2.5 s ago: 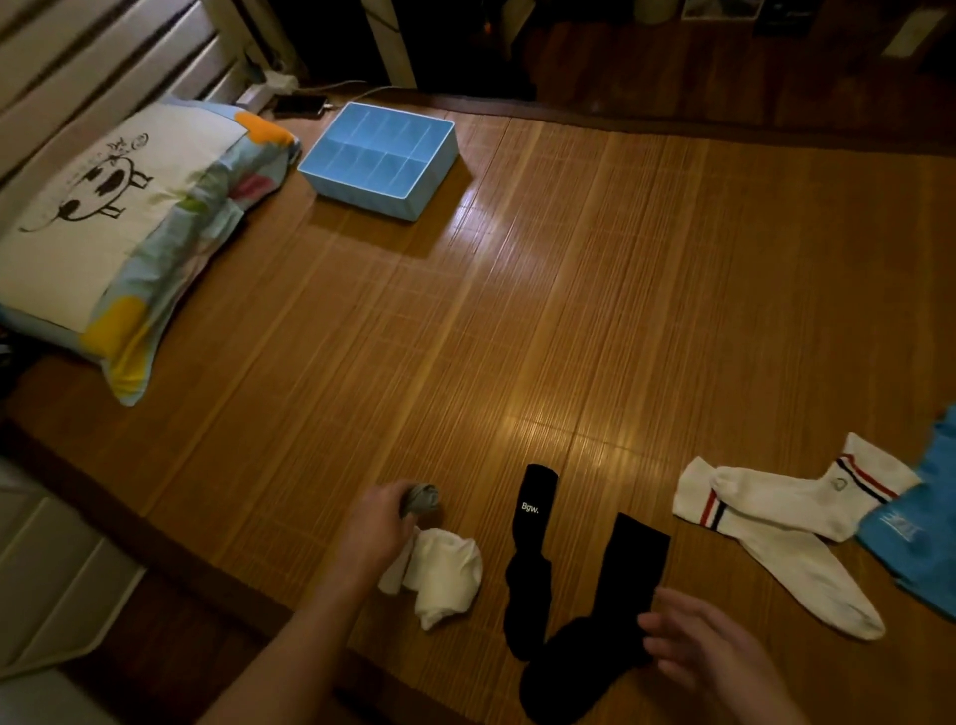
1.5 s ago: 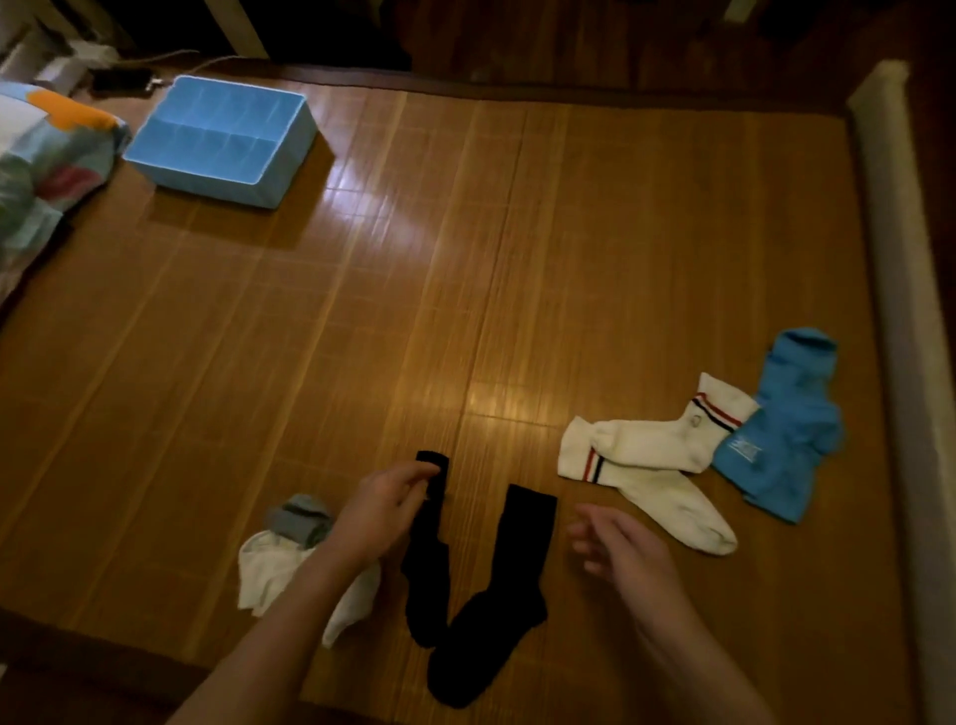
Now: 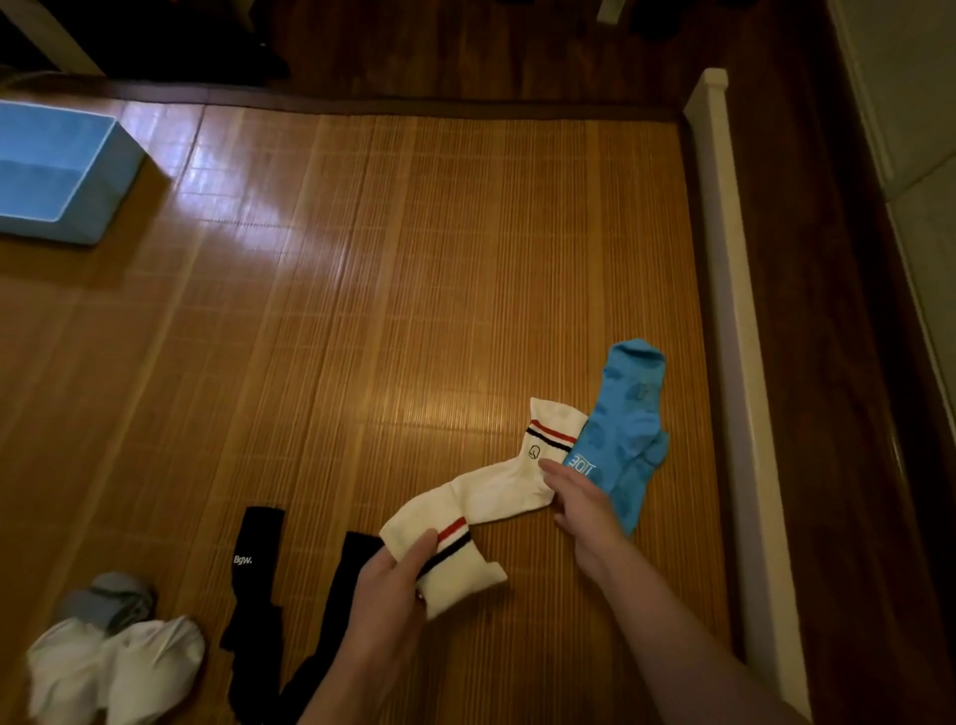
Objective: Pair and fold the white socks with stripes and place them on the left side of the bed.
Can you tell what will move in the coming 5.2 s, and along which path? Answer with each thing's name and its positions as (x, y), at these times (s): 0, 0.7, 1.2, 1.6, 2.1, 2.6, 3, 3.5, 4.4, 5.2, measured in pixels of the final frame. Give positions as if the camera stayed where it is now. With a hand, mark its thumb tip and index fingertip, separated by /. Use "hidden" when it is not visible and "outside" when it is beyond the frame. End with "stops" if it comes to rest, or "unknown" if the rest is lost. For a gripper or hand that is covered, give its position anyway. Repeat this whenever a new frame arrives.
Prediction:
white sock with red and navy stripes: (445, 553) (413, 543) (493, 579) (532, 590) (538, 517) (477, 470) (593, 427) (577, 579) outside outside
white sock with red and navy stripes: (523, 475) (541, 469) (627, 620) (727, 709) outside hidden hidden hidden hidden hidden
left hand: (433, 534)/(434, 518) (386, 540)/(388, 517) (479, 580)/(480, 544) (535, 627)/(553, 583) (492, 646)/(560, 616) unknown
right hand: (544, 473)/(538, 457) (560, 473)/(571, 447) (632, 586)/(621, 588) (722, 633)/(692, 645) outside unknown

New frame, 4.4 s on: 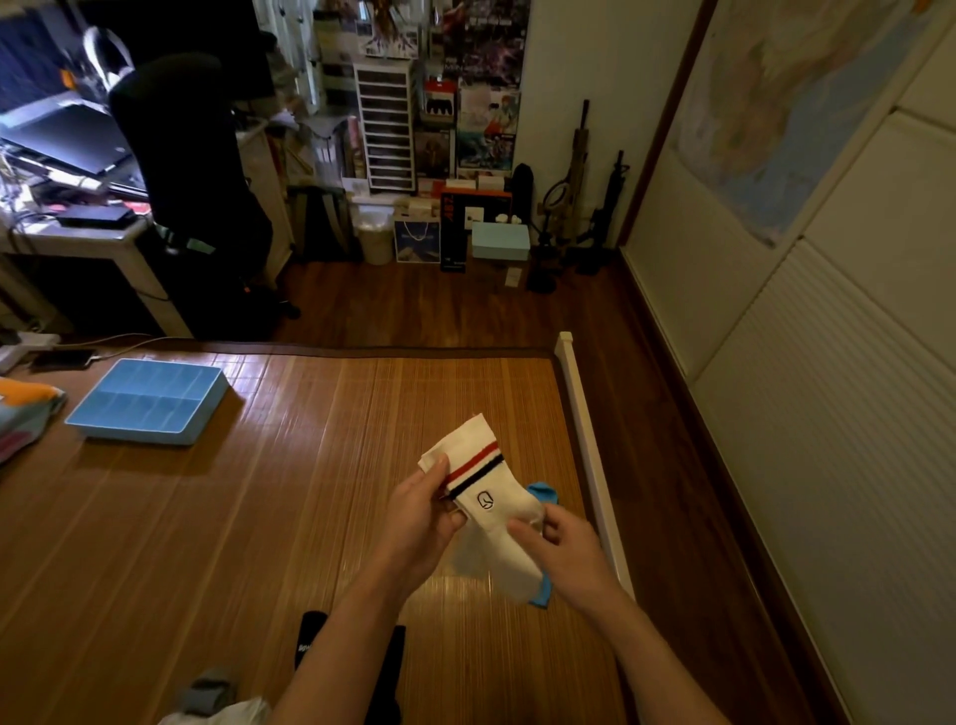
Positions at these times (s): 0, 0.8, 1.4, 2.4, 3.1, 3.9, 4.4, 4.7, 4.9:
white sock with red and navy stripes: (469, 546) (476, 563) (477, 548) (539, 524) (529, 511) (517, 520) (466, 519) (471, 523) (497, 520)
white sock with red and navy stripes: (493, 513) (482, 509) (485, 537) (539, 517) (529, 504) (517, 514) (469, 512) (474, 519) (500, 514)
left hand: (448, 461)/(468, 465) (439, 450)/(465, 445) (477, 469)/(502, 481) (484, 535)/(487, 527) (475, 531)/(476, 501) (519, 484)/(534, 484) unknown
right hand: (508, 525)/(508, 510) (500, 520)/(491, 506) (498, 490)/(498, 475) (616, 449)/(613, 449) (603, 431)/(595, 434) (545, 417)/(538, 415) (535, 440)/(526, 412) (528, 423)/(532, 412) (542, 412)/(545, 408)

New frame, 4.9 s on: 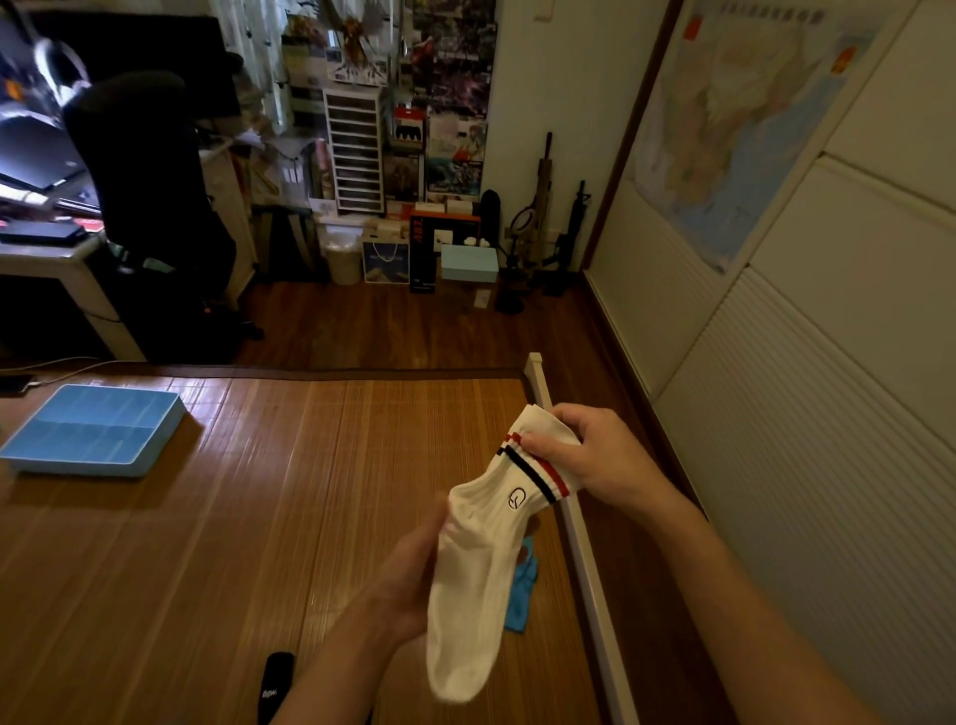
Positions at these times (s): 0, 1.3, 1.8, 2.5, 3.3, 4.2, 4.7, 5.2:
white sock with red and navy stripes: (481, 547) (527, 517) (524, 544) (503, 540) (506, 512) (508, 522) (509, 553) (506, 548)
white sock with red and navy stripes: (484, 541) (524, 505) (523, 533) (503, 532) (506, 507) (508, 517) (509, 547) (506, 543)
left hand: (459, 489)/(515, 500) (522, 514)/(535, 511) (521, 548)/(532, 534) (499, 528)/(508, 513) (479, 517)/(476, 493) (490, 540)/(489, 511) (480, 498)/(488, 485) (476, 496)/(485, 478)
right hand: (523, 437)/(526, 433) (554, 421)/(534, 422) (537, 481)/(521, 455) (546, 513)/(510, 495) (535, 479)/(523, 484) (525, 487)/(519, 491) (521, 501)/(513, 505) (524, 493)/(510, 474)

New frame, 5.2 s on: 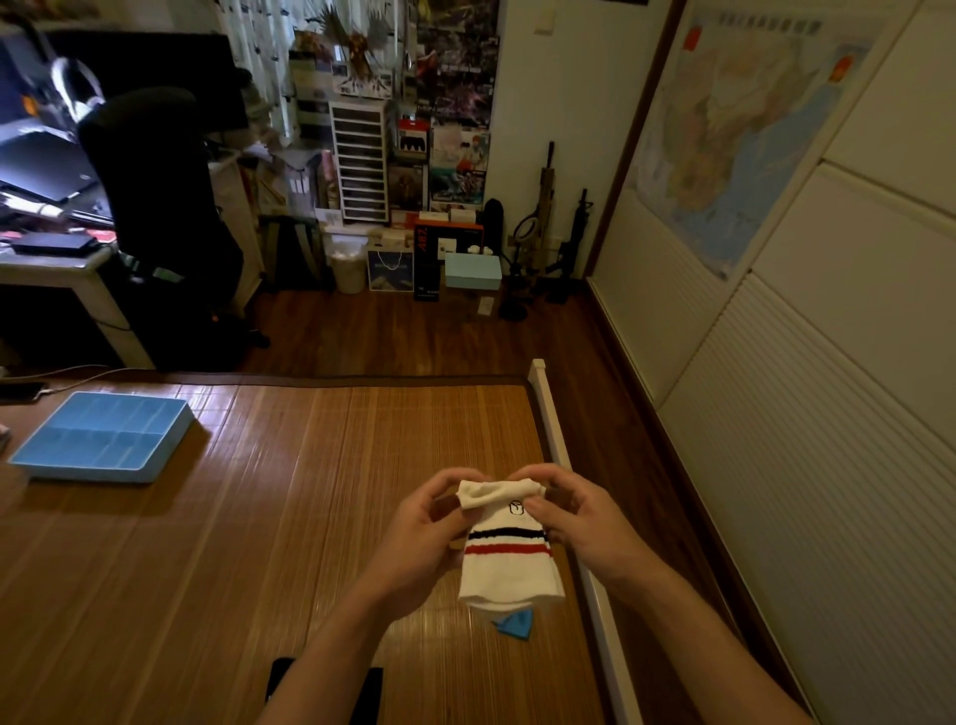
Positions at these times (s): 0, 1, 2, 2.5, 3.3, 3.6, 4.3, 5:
white sock with red and navy stripes: (508, 549) (501, 547) (500, 534) (495, 521) (494, 525) (490, 522) (507, 497) (499, 505)
white sock with red and navy stripes: (508, 544) (501, 544) (500, 534) (495, 521) (494, 525) (490, 522) (507, 497) (499, 505)
left hand: (478, 498)/(487, 480) (491, 511)/(490, 474) (490, 501)/(500, 489) (485, 502)/(489, 476) (487, 505)/(493, 468) (486, 501)/(494, 476) (458, 508)/(479, 477) (494, 507)/(499, 480)
right hand: (525, 494)/(511, 475) (515, 506)/(506, 496) (507, 518)/(516, 493) (517, 506)/(512, 481) (518, 518)/(513, 489) (501, 532)/(504, 479) (518, 503)/(522, 470) (517, 500)/(487, 496)

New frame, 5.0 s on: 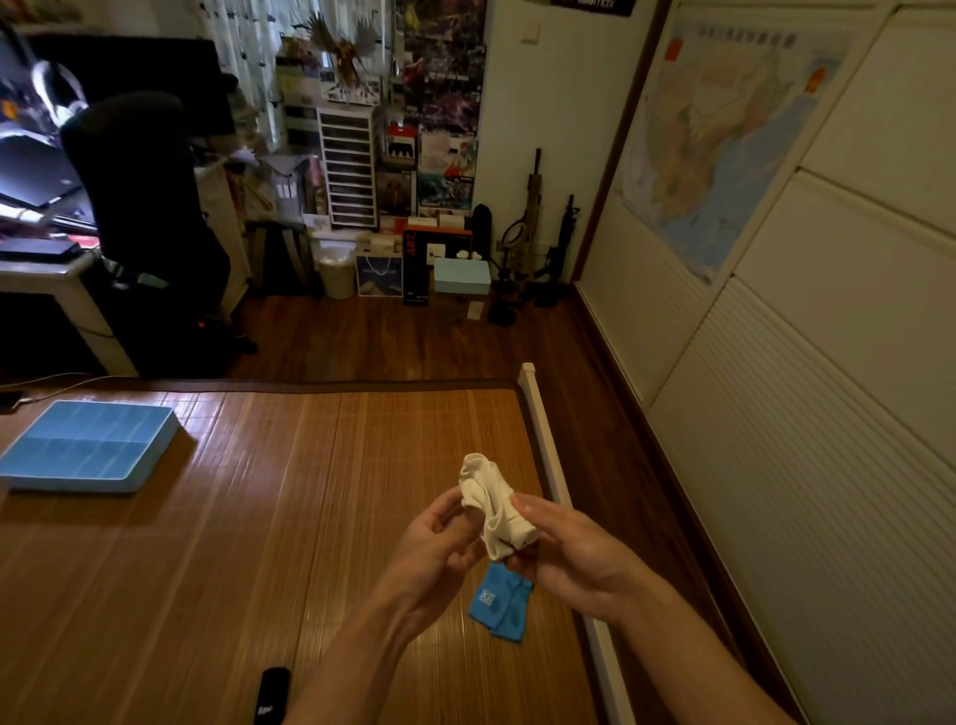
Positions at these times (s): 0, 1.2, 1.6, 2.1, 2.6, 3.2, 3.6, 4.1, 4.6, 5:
white sock with red and navy stripes: (493, 505) (464, 515) (474, 525) (474, 531) (478, 538) (475, 556) (482, 563) (485, 558) (496, 542) (490, 547)
white sock with red and navy stripes: (493, 505) (464, 515) (474, 525) (474, 531) (478, 538) (475, 556) (482, 563) (485, 558) (496, 542) (490, 547)
left hand: (488, 507)/(492, 481) (472, 502)/(475, 496) (478, 511)/(492, 509) (490, 529)/(494, 526) (483, 534)/(497, 535) (484, 545)/(495, 548) (472, 538)/(492, 547) (476, 533)/(494, 545) (509, 547)/(500, 532) (518, 565)/(514, 534)
right hand: (511, 500)/(481, 497) (458, 567)/(474, 481) (480, 569)/(483, 493) (484, 574)/(479, 516) (496, 559)/(490, 520) (478, 572)/(477, 547) (478, 566)/(481, 537) (490, 556)/(490, 541) (512, 536)/(493, 535) (507, 539)/(478, 534)

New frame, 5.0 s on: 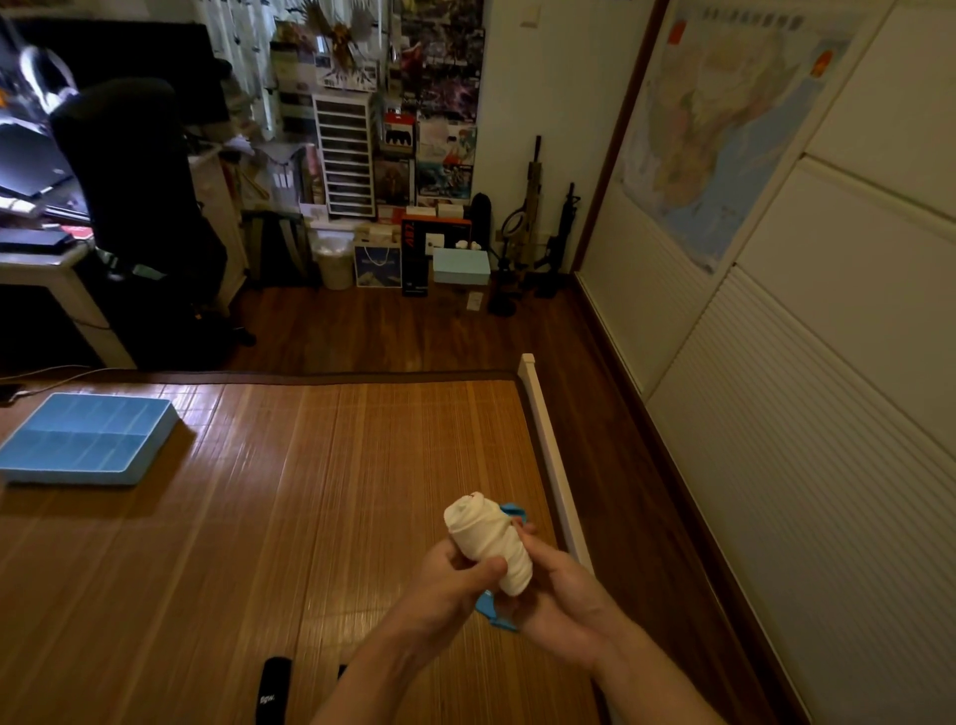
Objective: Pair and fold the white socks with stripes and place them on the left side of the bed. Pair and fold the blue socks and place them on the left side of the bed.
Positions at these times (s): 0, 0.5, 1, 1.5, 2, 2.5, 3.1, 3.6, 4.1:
white sock with red and navy stripes: (488, 540) (474, 523) (509, 540) (475, 550) outside hidden hidden (233, 659) (263, 653)
white sock with red and navy stripes: (488, 540) (474, 523) (509, 540) (475, 550) outside hidden hidden (233, 659) (263, 653)
left hand: (517, 559)/(513, 526) (497, 539)/(490, 524) (520, 570)/(532, 536) (494, 571)/(493, 539) outside unknown
right hand: (505, 532)/(477, 526) (510, 528)/(503, 529) (491, 546)/(489, 514) (458, 547)/(456, 540) (429, 634)/(422, 641) unknown

